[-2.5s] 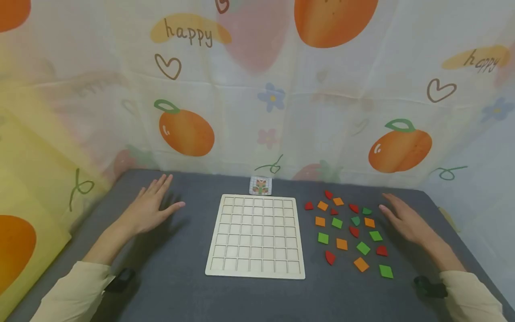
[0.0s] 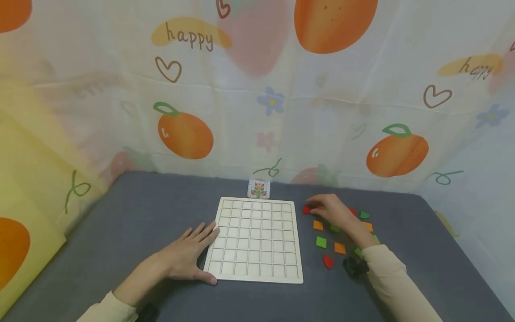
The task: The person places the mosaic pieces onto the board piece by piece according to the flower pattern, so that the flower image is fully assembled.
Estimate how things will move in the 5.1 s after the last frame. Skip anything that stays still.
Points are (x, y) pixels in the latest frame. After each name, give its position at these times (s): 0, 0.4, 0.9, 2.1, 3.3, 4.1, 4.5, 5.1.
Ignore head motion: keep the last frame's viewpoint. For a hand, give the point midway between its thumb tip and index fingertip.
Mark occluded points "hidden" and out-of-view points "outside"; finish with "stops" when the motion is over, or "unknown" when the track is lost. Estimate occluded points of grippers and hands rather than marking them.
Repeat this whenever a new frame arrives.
red quarter-circle tile: (307, 210) (306, 210) (303, 211) (276, 211) (267, 215) stops
right hand: (303, 207) (301, 206) (298, 208) (272, 206) (262, 209) (263, 208) (282, 204) (311, 206)

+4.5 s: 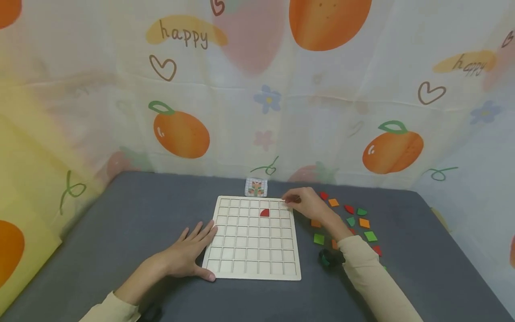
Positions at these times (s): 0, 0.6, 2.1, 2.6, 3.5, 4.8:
red triangle tile: hidden hidden (332, 208) (325, 206) (291, 207) (254, 209)
right hand: (280, 203) (308, 204) (323, 209) (317, 206) (286, 204) (249, 206)

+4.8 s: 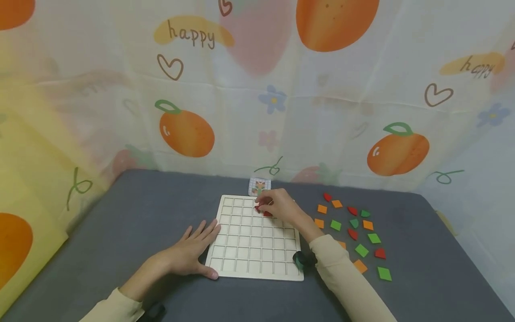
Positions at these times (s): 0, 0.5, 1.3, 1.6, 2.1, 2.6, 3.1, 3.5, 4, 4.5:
red quarter-circle tile: (327, 197) (327, 197) (327, 197) (327, 197) (327, 197) (327, 197) (326, 198) (326, 197) (322, 199) (311, 200)
right hand: (253, 206) (251, 208) (255, 201) (272, 195) (304, 197) (321, 197) (317, 198) (317, 196) (313, 197) (302, 196)

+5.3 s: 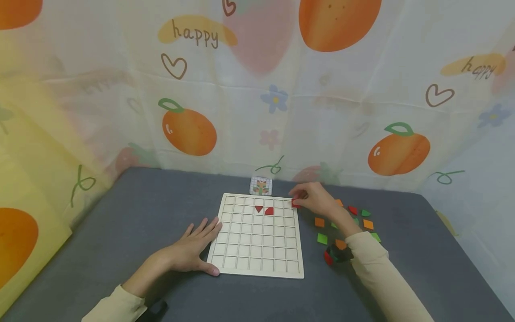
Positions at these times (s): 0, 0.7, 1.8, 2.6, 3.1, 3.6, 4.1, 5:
red quarter-circle tile: (295, 203) (280, 204) (251, 209) stops
right hand: (287, 199) (273, 200) (243, 204) (241, 205) (239, 206) (253, 200) (282, 198) (315, 205)

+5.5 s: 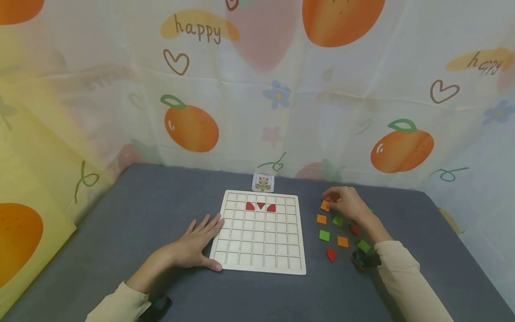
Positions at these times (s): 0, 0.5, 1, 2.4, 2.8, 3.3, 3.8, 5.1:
orange square tile: (325, 206) (316, 205) (304, 204) (279, 211) (270, 212) (261, 214) stops
right hand: (319, 200) (310, 200) (298, 200) (271, 207) (262, 208) (254, 210) (253, 212) (263, 208)

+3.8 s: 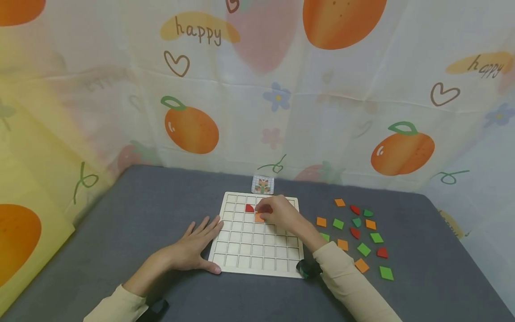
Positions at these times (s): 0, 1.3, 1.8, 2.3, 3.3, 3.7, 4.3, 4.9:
orange square tile: (321, 222) (321, 222) (321, 222) (321, 222) (318, 221) (307, 219) (289, 220) (273, 218)
right hand: (252, 214) (263, 209) (289, 208) (309, 215) (312, 215) (300, 214) (282, 213) (267, 212)

